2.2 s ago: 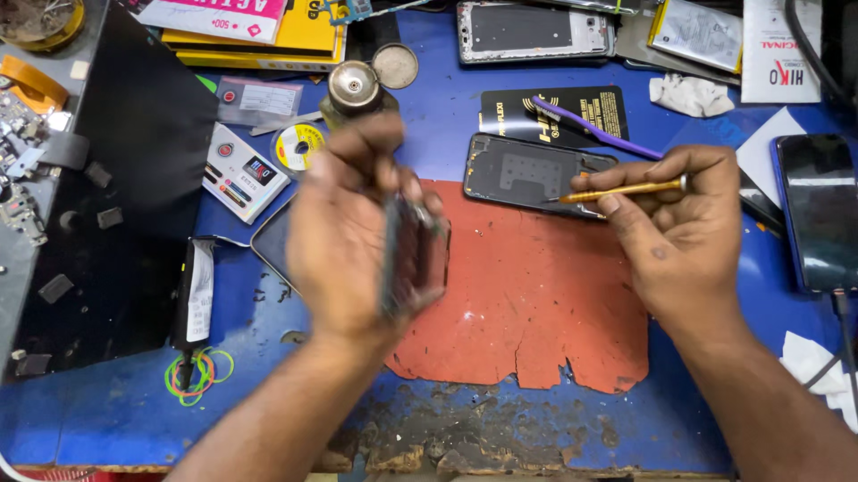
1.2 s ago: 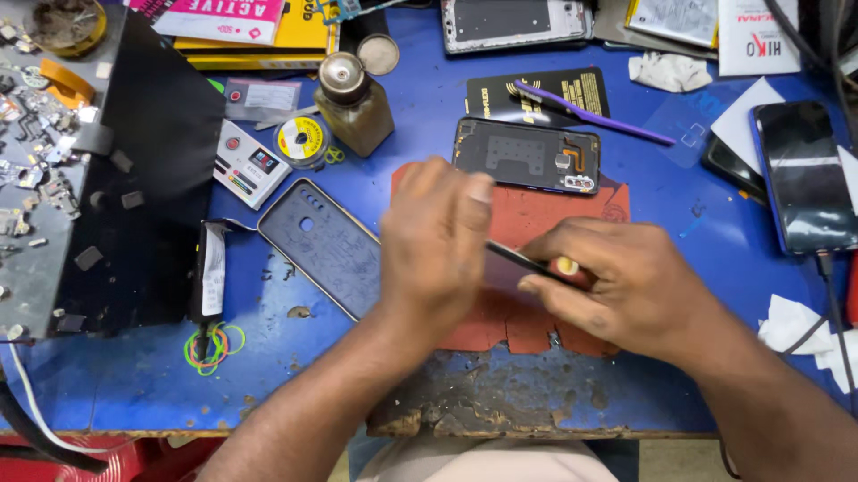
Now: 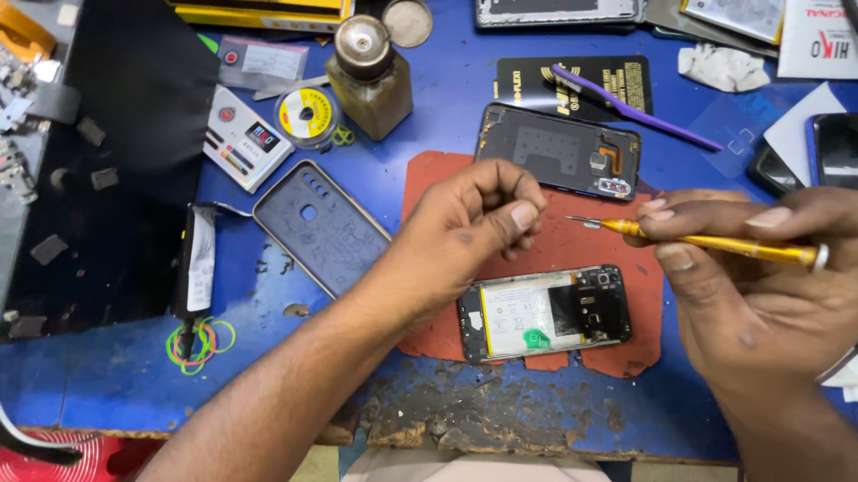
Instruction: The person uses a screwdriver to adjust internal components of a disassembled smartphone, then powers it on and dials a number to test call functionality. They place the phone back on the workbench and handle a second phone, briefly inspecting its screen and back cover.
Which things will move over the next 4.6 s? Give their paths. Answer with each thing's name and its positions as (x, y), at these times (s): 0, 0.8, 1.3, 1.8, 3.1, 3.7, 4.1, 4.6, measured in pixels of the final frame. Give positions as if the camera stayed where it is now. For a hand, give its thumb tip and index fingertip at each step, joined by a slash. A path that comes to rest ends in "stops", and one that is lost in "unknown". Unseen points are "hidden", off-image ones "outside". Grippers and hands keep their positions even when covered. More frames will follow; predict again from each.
gold precision screwdriver: (697, 241) (626, 264) (636, 275) (627, 282) (481, 327) (473, 328) (483, 327) (484, 327)
left hand: (535, 206)/(540, 205) (528, 227)/(531, 227) (524, 227)/(517, 236) (523, 236)/(515, 241) (451, 126)/(487, 155) (474, 213)/(486, 204) (491, 217)/(500, 207) (495, 217)/(488, 197)
right hand: (671, 238)/(738, 219) (614, 271)/(673, 277) (630, 277)/(671, 279) (617, 285)/(705, 292) (498, 346)/(506, 320) (479, 359)/(491, 337) (485, 352)/(498, 332) (489, 350)/(498, 324)

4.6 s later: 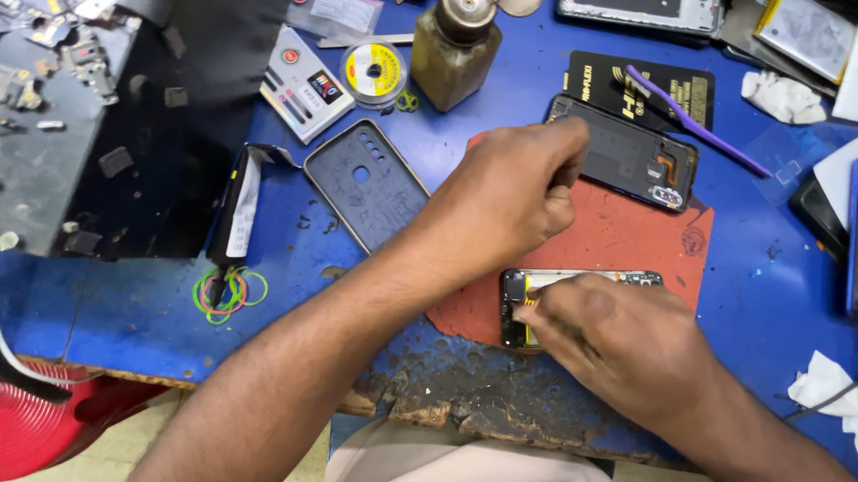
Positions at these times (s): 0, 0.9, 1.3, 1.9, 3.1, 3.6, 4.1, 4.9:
gold precision screwdriver: (530, 304) (586, 294) (710, 273) (725, 263) (731, 274) (715, 266) (691, 296) (533, 338)
left hand: (558, 196)/(555, 174) (571, 212)/(590, 169) (567, 233)/(590, 184) (576, 237)/(597, 201) (584, 247)/(582, 239) (581, 242)/(580, 234) (561, 196)/(572, 189) (551, 160)/(577, 134)
right hand: (530, 328)/(548, 301) (562, 307)/(595, 267) (674, 272)/(765, 253) (682, 260)/(776, 254) (688, 268)/(776, 251) (673, 263)/(786, 252) (645, 299)/(751, 280) (539, 349)/(565, 336)

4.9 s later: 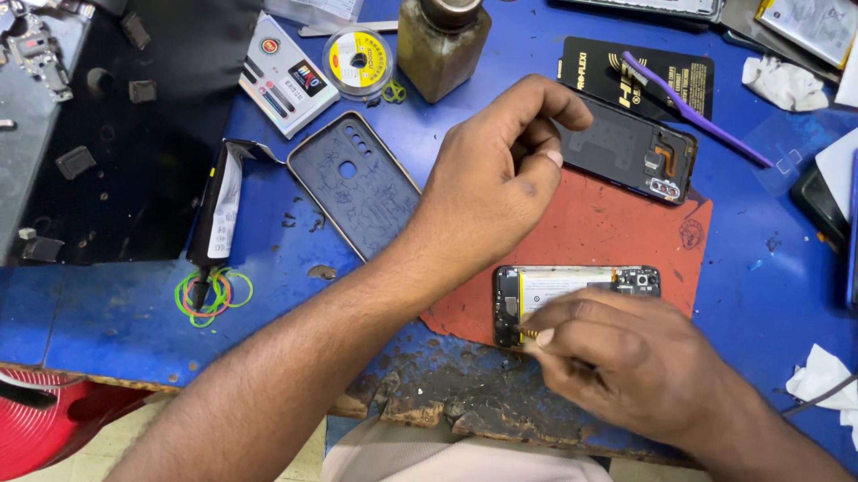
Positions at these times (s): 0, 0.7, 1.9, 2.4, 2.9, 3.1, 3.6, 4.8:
gold precision screwdriver: (531, 335) (530, 329) (527, 335) hidden hidden hidden (754, 256) (522, 274)
left hand: (549, 151)/(576, 123) (555, 179)/(593, 135) (576, 174)/(611, 129) (589, 191)/(615, 137) (588, 199)/(619, 141) (580, 198)/(616, 147) (587, 239)/(627, 185) (576, 119)/(582, 104)
right hand: (538, 346)/(565, 333) (523, 356)/(548, 322) (537, 368)/(554, 348) (544, 377)/(538, 359) (535, 378)/(521, 350) (526, 366)/(524, 341) (703, 242)/(720, 234) (542, 297)/(559, 263)

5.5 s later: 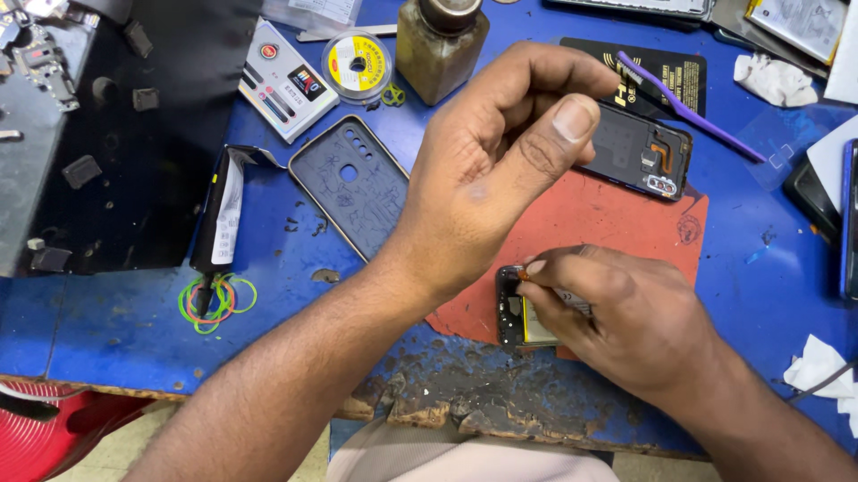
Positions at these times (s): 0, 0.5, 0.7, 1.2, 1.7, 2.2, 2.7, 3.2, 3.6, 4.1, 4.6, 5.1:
black smartphone with back cover removed: (576, 304) (576, 304) (576, 304) (576, 304) (576, 304) (576, 304) (587, 308) (539, 135) (494, 77) (553, 140) (557, 164) (560, 162)
gold precision screwdriver: (524, 274) (527, 274) (529, 272) (535, 267) (541, 262) (771, 173) (664, 238) (689, 253) (732, 277) stops
left hand: (581, 117)/(595, 107) (576, 110)/(587, 100) (584, 99)/(591, 95) (579, 95)/(586, 91) (577, 97)/(584, 89) (590, 167)/(588, 159) (564, 363)/(608, 275) (491, 110)/(548, 91) (425, 50)/(506, 9) (482, 93)/(557, 78) (498, 126)/(568, 103) (504, 122)/(577, 97)
right hand: (527, 291)/(553, 267) (523, 293)/(534, 274) (536, 290)/(527, 269) (524, 281)/(542, 260) (520, 282)/(537, 255) (703, 176)/(770, 111) (633, 268)/(620, 219) (643, 225)/(656, 193) (651, 213)/(654, 194) (544, 272)/(526, 204) (548, 282)/(539, 199) (553, 269)/(542, 199)

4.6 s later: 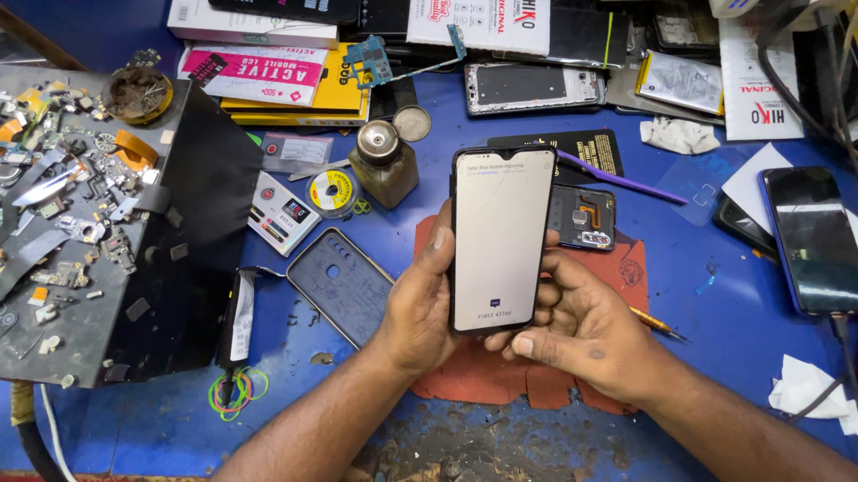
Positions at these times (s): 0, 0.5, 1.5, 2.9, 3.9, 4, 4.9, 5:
black smartphone with back cover removed: (500, 241) (504, 238) (475, 218) (490, 225) (490, 227) (490, 227) (495, 231) (497, 233)
left hand: (437, 224)/(502, 191) (440, 221)/(506, 187) (417, 206)/(496, 184) (433, 215)/(497, 189) (430, 210)/(495, 184) (429, 211)/(493, 183) (435, 217)/(502, 190) (436, 215)/(501, 190)
right hand: (524, 340)/(506, 267) (530, 327)/(512, 266) (546, 340)/(511, 306) (535, 353)/(494, 315) (557, 324)/(527, 297) (554, 325)/(525, 298) (557, 317)/(526, 280) (559, 316)/(528, 279)

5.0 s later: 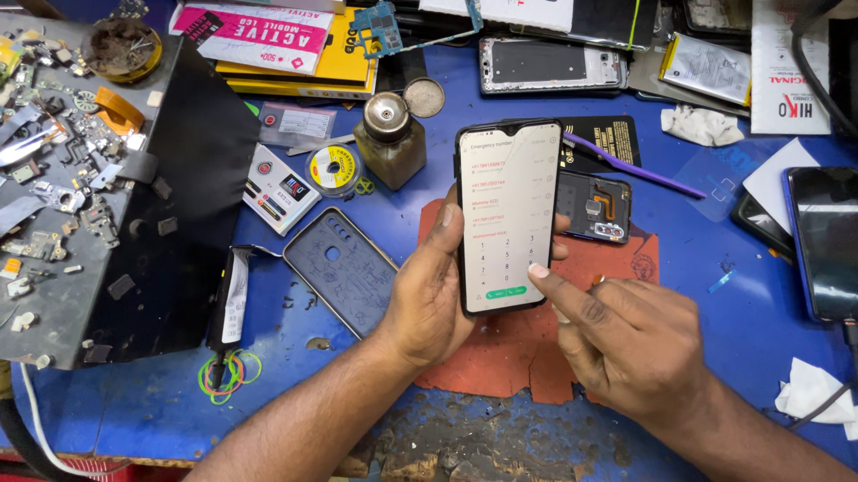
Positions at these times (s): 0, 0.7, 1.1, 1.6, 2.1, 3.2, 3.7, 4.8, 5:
left hand: (444, 196)/(513, 174) (451, 204)/(517, 176) (456, 210)/(518, 179) (455, 210)/(515, 180) (454, 208)/(518, 177) (447, 201)/(513, 177) (444, 200)/(508, 170) (450, 199)/(514, 174) (452, 202)/(515, 175)
right hand: (566, 307)/(538, 268) (556, 317)/(531, 279) (535, 331)/(499, 285) (565, 297)/(540, 252) (566, 302)/(539, 255) (568, 316)/(537, 271) (586, 318)/(553, 287) (556, 344)/(518, 314) (540, 350)/(504, 318)

